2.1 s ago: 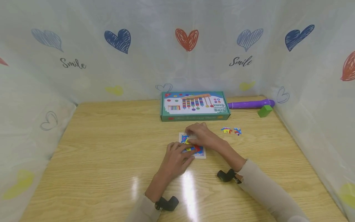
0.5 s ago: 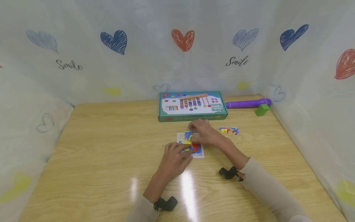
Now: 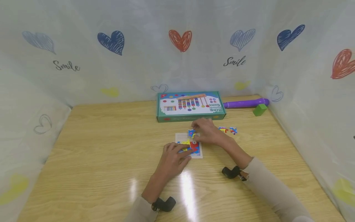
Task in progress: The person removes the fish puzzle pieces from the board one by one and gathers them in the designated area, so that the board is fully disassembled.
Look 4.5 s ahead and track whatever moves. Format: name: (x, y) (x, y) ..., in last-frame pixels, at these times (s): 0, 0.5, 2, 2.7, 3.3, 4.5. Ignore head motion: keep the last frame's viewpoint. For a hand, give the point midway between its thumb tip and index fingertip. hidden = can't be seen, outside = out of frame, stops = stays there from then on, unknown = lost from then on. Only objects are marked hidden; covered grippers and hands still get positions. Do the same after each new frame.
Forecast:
blue corner puzzle piece: (192, 134) (198, 133) (210, 131) stops
right hand: (192, 133) (198, 132) (210, 130) (213, 130) (214, 129) (209, 132)

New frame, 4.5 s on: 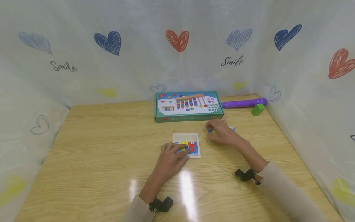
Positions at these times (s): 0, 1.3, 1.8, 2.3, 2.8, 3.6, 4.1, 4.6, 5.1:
red fish-eye puzzle piece: (192, 144) (192, 145) (193, 144) (193, 144) (192, 141) (192, 141) (191, 140) (195, 139) (200, 138)
right hand: (207, 132) (194, 145) (193, 146) (193, 145) (193, 139) (193, 143) (192, 142) (197, 141) (201, 140)

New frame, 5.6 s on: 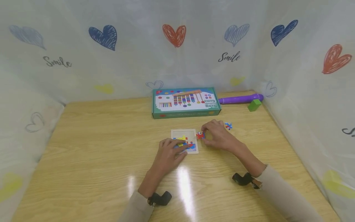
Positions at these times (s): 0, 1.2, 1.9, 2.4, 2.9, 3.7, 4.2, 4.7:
red fish-eye puzzle piece: (200, 134) (211, 134) (218, 133) (222, 133) (225, 133) (229, 132) stops
right hand: (202, 137) (214, 136) (221, 135) (224, 135) (228, 134) (232, 134) stops

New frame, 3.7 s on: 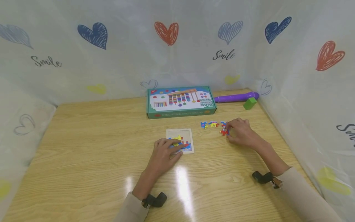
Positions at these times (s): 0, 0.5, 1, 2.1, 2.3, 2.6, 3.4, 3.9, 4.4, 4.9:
right hand: (228, 133) (229, 134) (227, 133) (185, 140) (182, 139) (180, 139) (180, 139) (180, 139) (181, 138) (186, 135)

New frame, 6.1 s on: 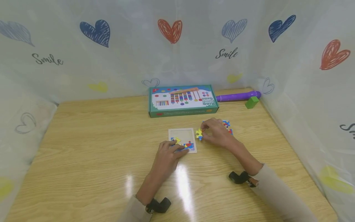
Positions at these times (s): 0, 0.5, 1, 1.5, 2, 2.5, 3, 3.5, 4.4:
yellow and blue center puzzle piece: (200, 134) (204, 134) (209, 133) (214, 132) (216, 132) stops
right hand: (202, 133) (206, 132) (213, 131) (216, 131) (219, 130) (219, 130) (219, 130) (217, 130) (190, 140)

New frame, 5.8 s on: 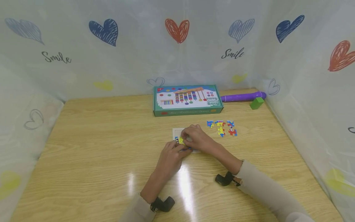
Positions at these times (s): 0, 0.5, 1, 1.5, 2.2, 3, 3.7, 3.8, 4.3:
yellow, blue and white puzzle piece: (179, 140) (179, 139) (181, 138) (187, 134) (195, 132) (204, 131) (208, 131) stops
right hand: (182, 141) (182, 139) (184, 138) (190, 135) (199, 133) (208, 131) (213, 131) stops

